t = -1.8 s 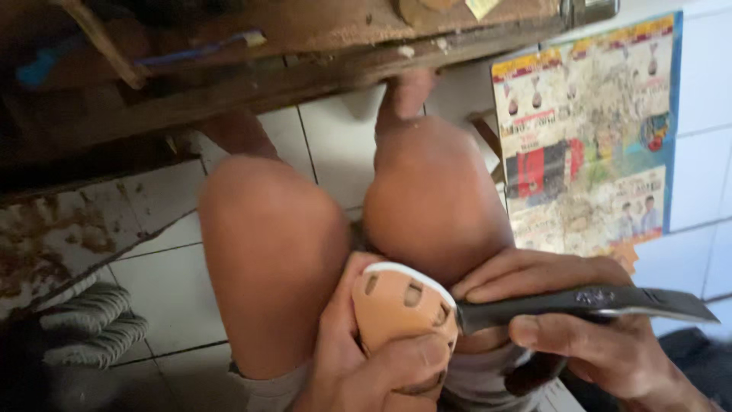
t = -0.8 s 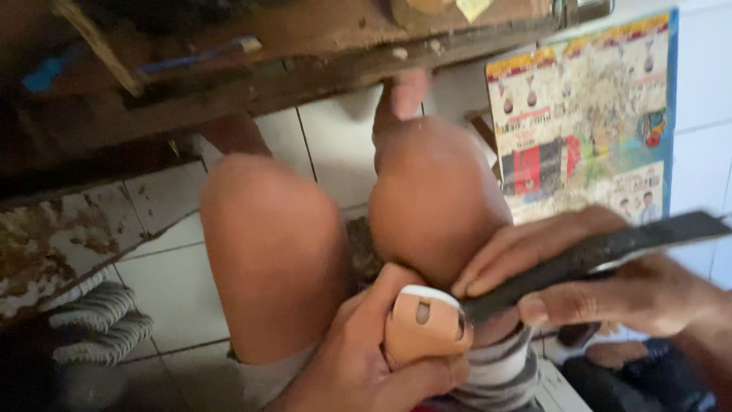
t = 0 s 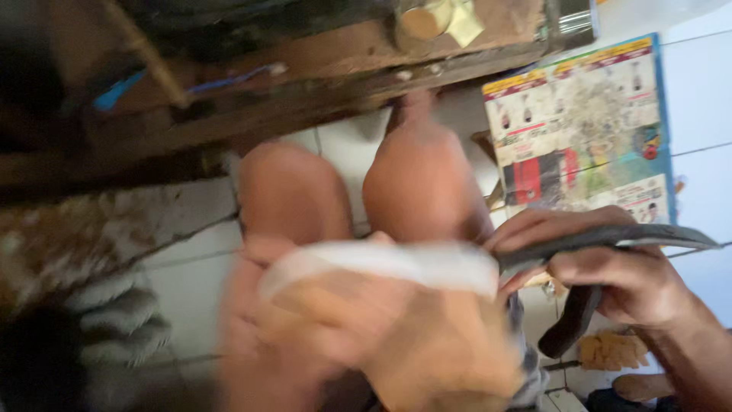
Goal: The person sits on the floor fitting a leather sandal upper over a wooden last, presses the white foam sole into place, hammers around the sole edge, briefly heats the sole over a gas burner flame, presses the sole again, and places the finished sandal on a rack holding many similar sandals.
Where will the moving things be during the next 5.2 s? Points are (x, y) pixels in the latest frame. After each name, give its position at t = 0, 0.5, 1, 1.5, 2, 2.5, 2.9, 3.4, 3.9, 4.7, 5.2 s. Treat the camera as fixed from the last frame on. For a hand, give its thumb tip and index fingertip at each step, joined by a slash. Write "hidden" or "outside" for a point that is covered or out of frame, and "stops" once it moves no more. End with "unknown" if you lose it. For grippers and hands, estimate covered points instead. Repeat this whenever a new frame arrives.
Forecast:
tan sandal with white sole on wooden last: (400, 315) (353, 235) (380, 220) (350, 305) (405, 353) (392, 281) (382, 270) (377, 277) (381, 277) (383, 291) (383, 289)
black cobbler's hammer: (595, 250) (591, 344) (621, 403) outside outside (565, 315) (547, 314) (537, 293) (528, 272) (529, 298) (520, 266)
left hand: (420, 344)/(361, 240) (349, 234)/(269, 158) (361, 211)/(350, 146) (435, 361)/(246, 228) (454, 338)/outside (382, 283)/(373, 201) (384, 293)/(367, 212) (373, 290)/(378, 208) (390, 297)/(388, 215) (376, 305)/(379, 230) (404, 309)/(402, 245)
right hand: (560, 271)/(501, 255) (555, 322)/(502, 256) (551, 366)/(513, 286) outside/(545, 332) (578, 396)/(533, 330) (517, 305)/(479, 274) (474, 311)/(456, 278) (470, 305)/(445, 275) (472, 295)/(442, 272) (481, 307)/(455, 279) (460, 297)/(439, 268)

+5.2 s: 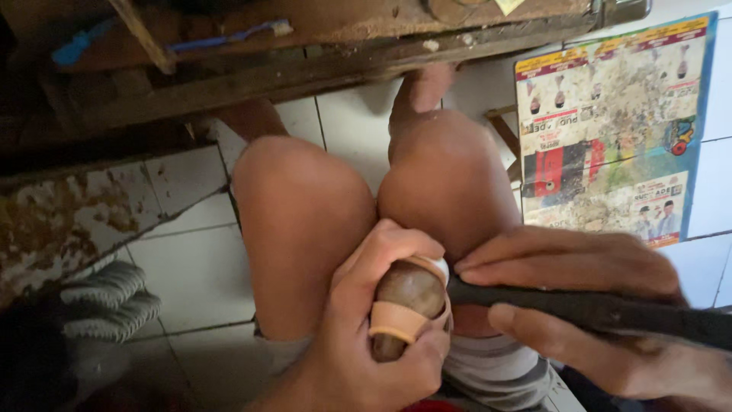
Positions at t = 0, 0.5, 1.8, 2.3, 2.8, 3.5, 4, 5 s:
tan sandal with white sole on wooden last: (409, 307) (461, 337) (503, 394) outside outside (565, 234) (611, 234) (499, 348)
black cobbler's hammer: (595, 311) (598, 198) (571, 200) stops
left hand: (432, 329)/(433, 258) outside/(459, 243) outside/(547, 369) outside/(547, 388) outside/(544, 383) (588, 279)/(574, 197) (626, 286)/(640, 167) (509, 411)/(480, 316)
right hand: (498, 321)/(472, 282) (557, 182)/(554, 161) outside/(507, 298) outside/(500, 319) outside/(489, 310) (615, 303)/outside (605, 260)/(605, 150) (511, 341)/(549, 334)

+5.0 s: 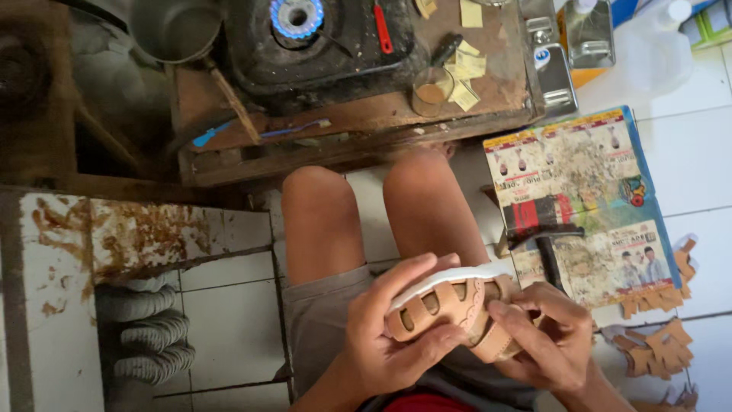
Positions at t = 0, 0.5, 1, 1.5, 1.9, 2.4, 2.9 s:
tan sandal with white sole on wooden last: (455, 309) (475, 289) (636, 227) (628, 231) (671, 181) (541, 190) (497, 217)
left hand: (454, 335)/(424, 259) (460, 312)/(430, 244) (444, 297)/(448, 266) (439, 292)/(444, 266) (451, 269)/(457, 248) (547, 172)/(553, 162) (511, 239)/(497, 193)
right hand: (483, 332)/(497, 306) (518, 325)/(528, 280) (623, 228)/(647, 245) (627, 244)/(663, 242) (669, 212)/(642, 182) (564, 226)/(529, 228) (502, 222)/(505, 168)

